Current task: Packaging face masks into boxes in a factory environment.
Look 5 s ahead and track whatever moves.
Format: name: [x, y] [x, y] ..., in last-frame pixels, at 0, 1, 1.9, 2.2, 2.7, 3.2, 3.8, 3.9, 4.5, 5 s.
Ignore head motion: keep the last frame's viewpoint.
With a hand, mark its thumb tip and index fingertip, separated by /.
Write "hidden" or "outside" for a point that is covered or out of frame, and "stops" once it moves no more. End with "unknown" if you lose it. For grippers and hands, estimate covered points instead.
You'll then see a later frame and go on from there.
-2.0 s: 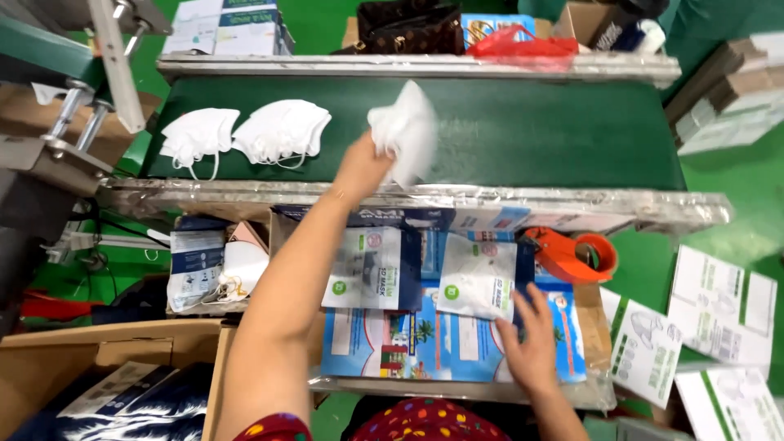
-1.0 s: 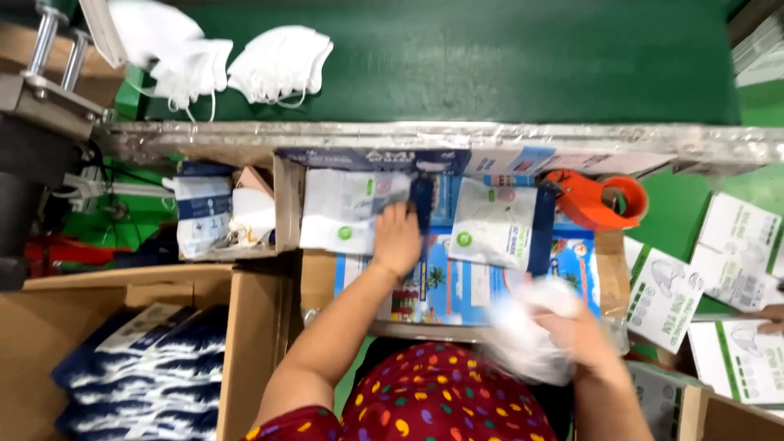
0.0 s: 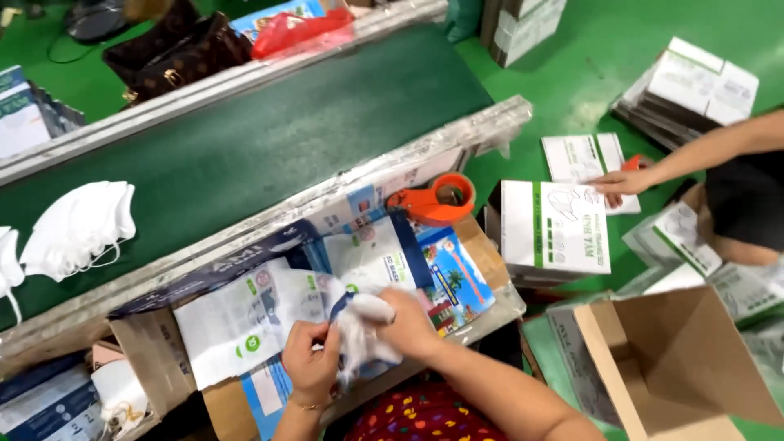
stack of white face masks: [80, 228] [80, 228] [80, 228] [101, 197] [336, 297] [361, 325] [391, 310] [373, 330] [372, 321] [367, 329]
white and navy mask pouch: [300, 312] [364, 350] [351, 249] [365, 245] stops
white and navy mask pouch: [227, 328] [227, 328] [227, 328] [227, 328] [227, 328] [227, 328] [265, 321] [266, 316] [273, 292] [289, 303]
left hand: [338, 328]/[333, 328] [350, 318]/[344, 311] [182, 249]/[136, 235] [163, 202]/[82, 183] [313, 314]/[314, 290] [362, 334]/[337, 295] [317, 307]/[309, 299] [319, 307]/[308, 295] [327, 287]/[316, 276] [331, 304]/[326, 300]
right hand: [369, 326]/[370, 299] [389, 335]/[382, 319] [376, 244]/[382, 215] [369, 277]/[357, 250] [371, 298]/[362, 266] [370, 337]/[359, 316] [401, 326]/[390, 307] [395, 332]/[377, 317] [395, 327]/[375, 321] [371, 330]/[366, 321]

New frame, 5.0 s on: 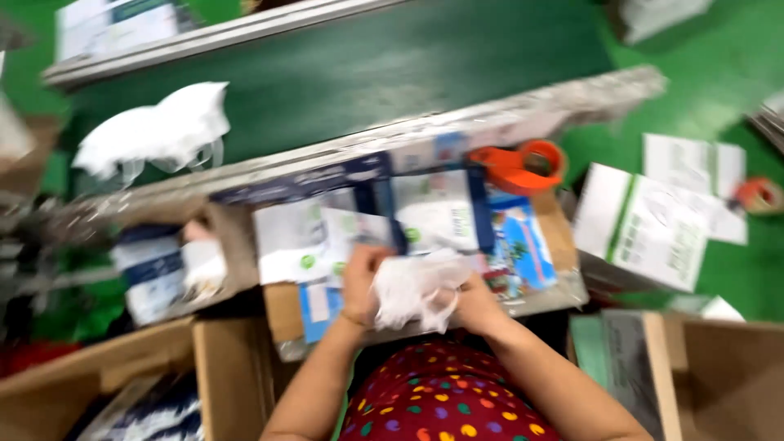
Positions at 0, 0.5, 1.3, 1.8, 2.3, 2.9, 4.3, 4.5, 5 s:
stack of white face masks: [420, 289] [418, 260] hidden hidden hidden hidden hidden hidden hidden
stack of white face masks: [186, 123] [186, 123] [186, 123] [186, 123] [186, 123] [402, 260] [446, 315] [423, 290] [395, 264]
white and navy mask pouch: [355, 241] [357, 279] [401, 319] [430, 211] [418, 213] stops
white and navy mask pouch: [292, 240] [292, 240] [292, 240] [292, 240] [292, 240] [292, 240] [297, 251] [298, 248] [336, 233]
left hand: [392, 254]/[387, 250] [408, 261]/[395, 255] [421, 287]/[412, 284] [400, 239]/[381, 207] [250, 138]/[176, 92] [372, 291]/[379, 271] [356, 251]/[344, 231] [351, 244]/[340, 232] [368, 258]/[362, 262]
right hand: [423, 292]/[420, 281] [427, 283]/[424, 274] [431, 298]/[425, 286] [469, 203]/[468, 207] [445, 280]/[441, 261] [422, 281]/[414, 251] [464, 309]/[442, 291] [454, 308]/[427, 288] [404, 265]/[406, 249]

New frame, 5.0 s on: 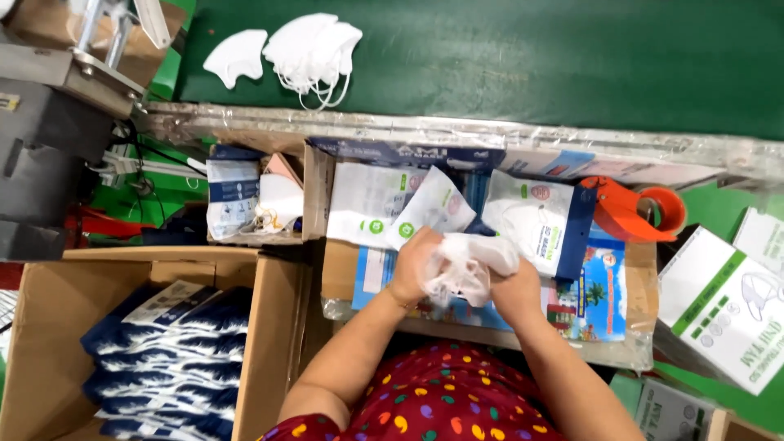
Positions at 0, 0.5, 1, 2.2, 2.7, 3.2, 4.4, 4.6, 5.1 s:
stack of white face masks: [470, 265] [484, 282] hidden hidden hidden hidden hidden hidden hidden
stack of white face masks: [312, 51] [312, 51] [312, 51] [322, 22] [469, 290] [481, 313] [492, 268] [481, 272] hidden
white and navy mask pouch: [432, 214] [450, 305] [450, 318] [530, 224] stops
white and navy mask pouch: [368, 205] [368, 205] [368, 205] [368, 205] [368, 205] [368, 205] [426, 236] [428, 241] [455, 285]
left hand: [449, 249]/[442, 250] [467, 289]/[462, 266] [458, 300]/[456, 290] [325, 62]/[321, 52] [434, 314]/[424, 242] [442, 288]/[460, 253] [464, 287]/[455, 285] [466, 282]/[454, 272] [470, 308]/[475, 303]
right hand: [479, 269]/[487, 254] [476, 313]/[475, 295] [473, 326]/[472, 293] [562, 231]/[599, 207] [485, 307]/[495, 281] [499, 326]/[491, 304] [478, 285]/[488, 264] [473, 301]/[471, 285] [463, 331]/[466, 324]

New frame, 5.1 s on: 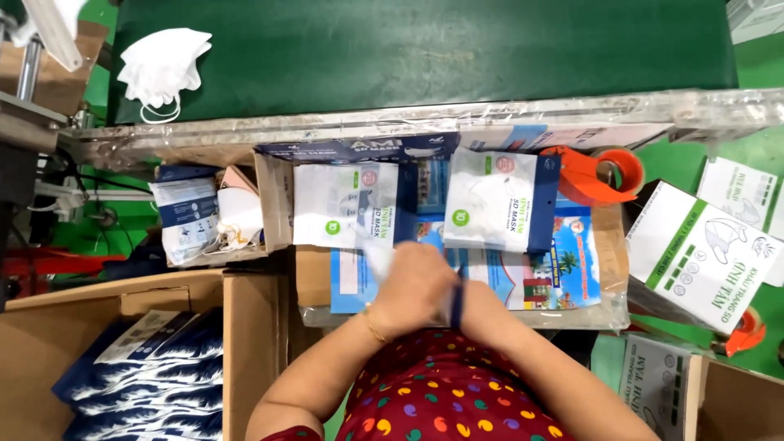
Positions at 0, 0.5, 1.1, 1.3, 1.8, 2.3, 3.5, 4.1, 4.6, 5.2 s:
stack of white face masks: [163, 65] [163, 65] [163, 65] [163, 65] [163, 65] [163, 65] [163, 65] [429, 211] [459, 268] [464, 279]
white and navy mask pouch: [410, 279] [443, 302] [509, 218] hidden hidden hidden hidden hidden hidden hidden
bunch of filled mask pouches: [500, 203] [500, 203] [508, 222] [501, 245] outside [708, 426] hidden hidden hidden hidden
left hand: [446, 285]/[451, 279] [449, 293]/[449, 280] [481, 215]/[463, 193] [457, 271]/[442, 195] [522, 343]/[552, 286] [518, 293]/[532, 264] [383, 133]/[354, 84] [432, 215]/[446, 195] [469, 265]/[483, 213] [416, 218]/[413, 209]
right hand: [444, 305]/[446, 297] [459, 288]/[454, 280] [533, 220]/[561, 199] [511, 267]/[541, 220] [735, 389]/[734, 378] [726, 414]/[727, 422] [579, 341]/[577, 316] [512, 252]/[539, 193] [475, 273]/[496, 234] [525, 265]/[525, 253]

